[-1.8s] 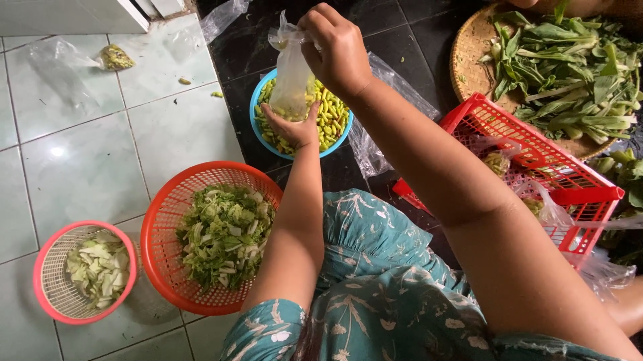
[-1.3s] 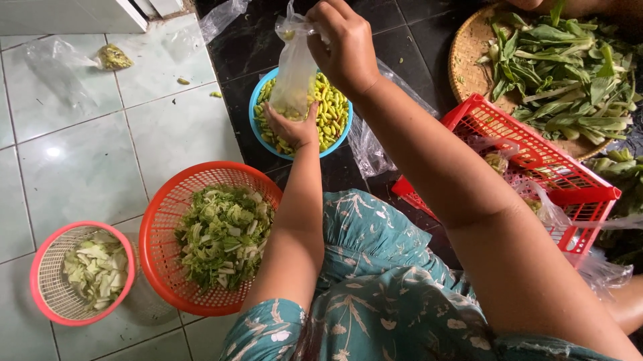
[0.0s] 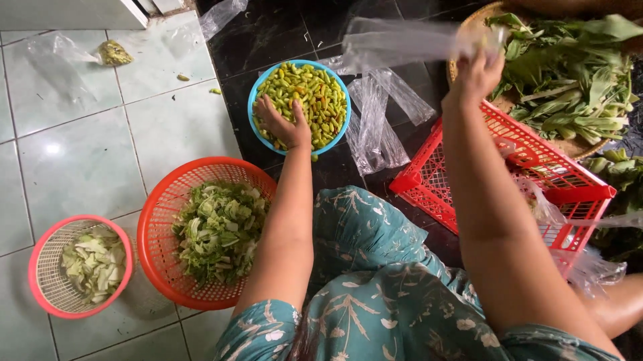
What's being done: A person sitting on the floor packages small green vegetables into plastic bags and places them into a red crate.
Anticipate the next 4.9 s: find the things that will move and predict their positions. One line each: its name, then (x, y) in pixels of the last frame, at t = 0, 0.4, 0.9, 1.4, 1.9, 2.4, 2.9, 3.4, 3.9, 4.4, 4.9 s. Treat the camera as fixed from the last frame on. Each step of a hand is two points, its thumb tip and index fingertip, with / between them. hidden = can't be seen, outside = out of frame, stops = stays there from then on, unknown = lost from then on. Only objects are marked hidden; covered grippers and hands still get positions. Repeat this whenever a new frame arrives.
clear plastic bag of chilies: (467, 42) (503, 233) (503, 233) (503, 233) (503, 233) (503, 233) (503, 233) (503, 233) (503, 233) hidden hidden
blue basket of chilies: (299, 107) (299, 107) (299, 107) (299, 107) (299, 107) (299, 107) (299, 107) (278, 72) (263, 30) (274, 39) (274, 39)
loose green chili: (314, 157) (316, 157) (317, 157) (319, 156) (323, 143) hidden hidden hidden hidden hidden hidden
left hand: (295, 100)/(265, 93) (305, 131)/(295, 130) (341, 164)/(329, 149) (336, 166)/(324, 163) (339, 157)/(328, 149) (293, 125)/(261, 124) (284, 136)/(290, 147) (260, 106)/(293, 108) (239, 77)/(254, 74) (208, 84)/(209, 87) (184, 87)/(185, 86)
right hand: (482, 43)/(492, 38) (421, 99)/(453, 95) (374, 207)/(376, 187) (376, 206)/(373, 192) (380, 208)/(379, 192) (378, 206)/(378, 193) (377, 208)/(376, 194) (376, 208)/(374, 194) (386, 214)/(381, 198) (389, 210)/(385, 193) (396, 210)/(394, 196)

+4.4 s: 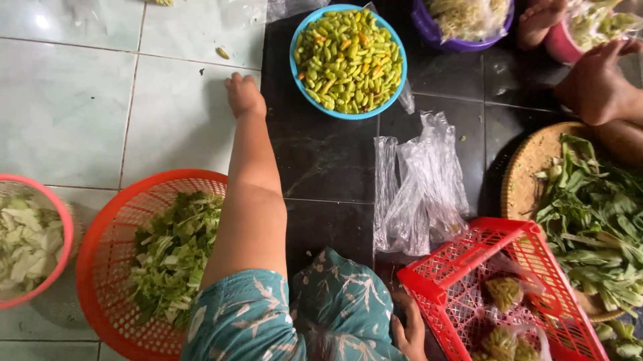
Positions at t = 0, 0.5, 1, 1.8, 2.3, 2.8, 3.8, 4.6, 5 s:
orange colander of chopped greens: (166, 266) (166, 266) (166, 266) (166, 266) (166, 266) (166, 266) (177, 212) (209, 260) (209, 260)
red plastic crate: (499, 296) (499, 296) (499, 296) (499, 296) (499, 296) (499, 296) (499, 296) (499, 296) (483, 285)
left hand: (247, 78)/(246, 81) (215, 65)/(217, 65) (218, 46)/(220, 53) (338, 13)/(335, 12) (172, 9)/(192, 14) (293, 188)/(289, 163) (124, 241)/(125, 247) (398, 339)/(410, 319) (416, 292)/(419, 283)
right hand: (393, 322)/(394, 298) (400, 324)/(400, 302) (401, 327)/(401, 303) (400, 320)/(400, 297) (405, 319)/(404, 297) (402, 316)/(401, 297) (387, 356)/(397, 336) outside (520, 347)/(525, 346)

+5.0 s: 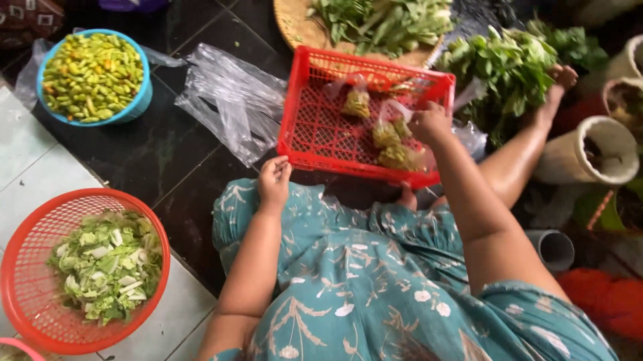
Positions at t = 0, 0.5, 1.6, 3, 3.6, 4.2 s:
left hand: (290, 165)/(287, 157) (282, 167)/(283, 159) (278, 159)/(282, 153) (270, 159)/(276, 153) (265, 155)/(273, 149) (262, 152)/(271, 145)
right hand: (408, 124)/(413, 120) (340, 86)/(336, 81) (352, 94)/(341, 83) (410, 96)/(412, 85) outside (345, 187)/(335, 154)

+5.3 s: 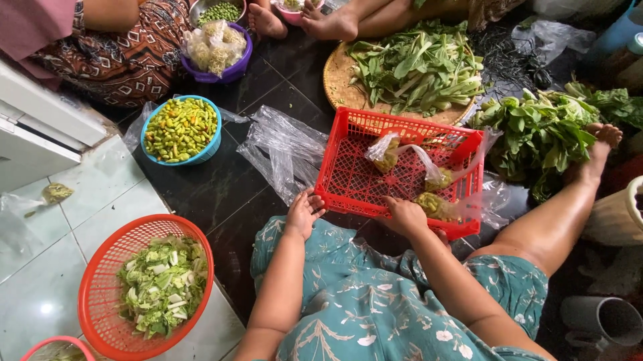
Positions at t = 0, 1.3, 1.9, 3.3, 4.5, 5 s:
red plastic crate: (400, 170) (400, 167) (399, 149) (402, 166) stops
small pink bowl: (298, 10) (298, 10) (298, 10) (420, 212) (413, 245) (413, 245)
bunch of small knotted chili bags: hidden hidden (362, 47) (422, 209) (410, 237) (423, 231)
left hand: (304, 192)/(312, 188) (305, 190)/(313, 186) (305, 191)/(315, 185) (303, 192)/(312, 187) (361, 210)/(360, 198) (401, 208)/(402, 201)
right hand: (379, 221)/(385, 198) (389, 120)/(396, 113) (384, 81)/(390, 88) (469, 243)/(458, 230) (471, 231)/(485, 211) (448, 235)/(447, 226)

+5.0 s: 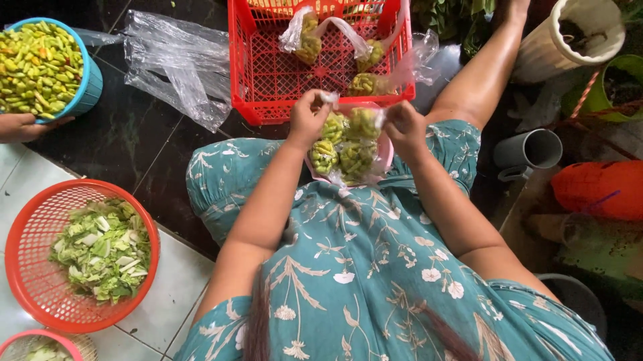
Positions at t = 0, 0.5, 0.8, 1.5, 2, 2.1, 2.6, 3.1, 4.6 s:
bunch of small knotted chili bags: (360, 126) (350, 145) (349, 146) (350, 152) (350, 153) (349, 151) (353, 129) (353, 140) (368, 121)
left hand: (332, 106)/(331, 97) (346, 144)/(348, 132) (347, 144)/(345, 135) (343, 150)/(346, 142) (343, 146)/(343, 132) (344, 144)/(344, 135) (301, 118)/(301, 118) (359, 143)/(353, 129) (329, 181)/(327, 161)
right hand: (386, 123)/(382, 114) (348, 142)/(351, 131) (351, 141)/(357, 142) (348, 148)/(350, 144) (348, 140)/(352, 139) (347, 140)/(352, 138) (370, 122)/(372, 114) (358, 121)/(362, 113) (450, 86)/(457, 69)

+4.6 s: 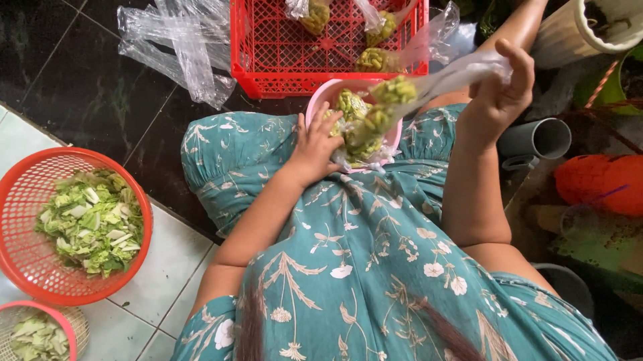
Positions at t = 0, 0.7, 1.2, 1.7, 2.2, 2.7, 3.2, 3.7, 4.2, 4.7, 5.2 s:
bunch of small knotted chili bags: (390, 104) (360, 137) (355, 140) (351, 139) (348, 135) (352, 131) (379, 124) (456, 138) (428, 120) (375, 139) (367, 140)
left hand: (340, 165)/(339, 145) (335, 133)/(340, 135) (354, 154)/(340, 117) (337, 133)/(330, 119) (331, 133)/(331, 124) (337, 137)/(335, 126) (318, 122)/(316, 122) (386, 163)/(393, 147) (356, 110)/(359, 103) (349, 115)/(351, 118) (366, 139)/(354, 123)
right hand: (482, 71)/(495, 52) (345, 140)/(335, 111) (344, 134)/(337, 127) (343, 128)/(342, 122) (335, 138)/(335, 120) (339, 134)/(347, 125) (455, 79)/(525, 18) (554, 85)/(546, 78) (538, 86)/(535, 84) (357, 128)/(360, 90) (352, 123)/(360, 119)

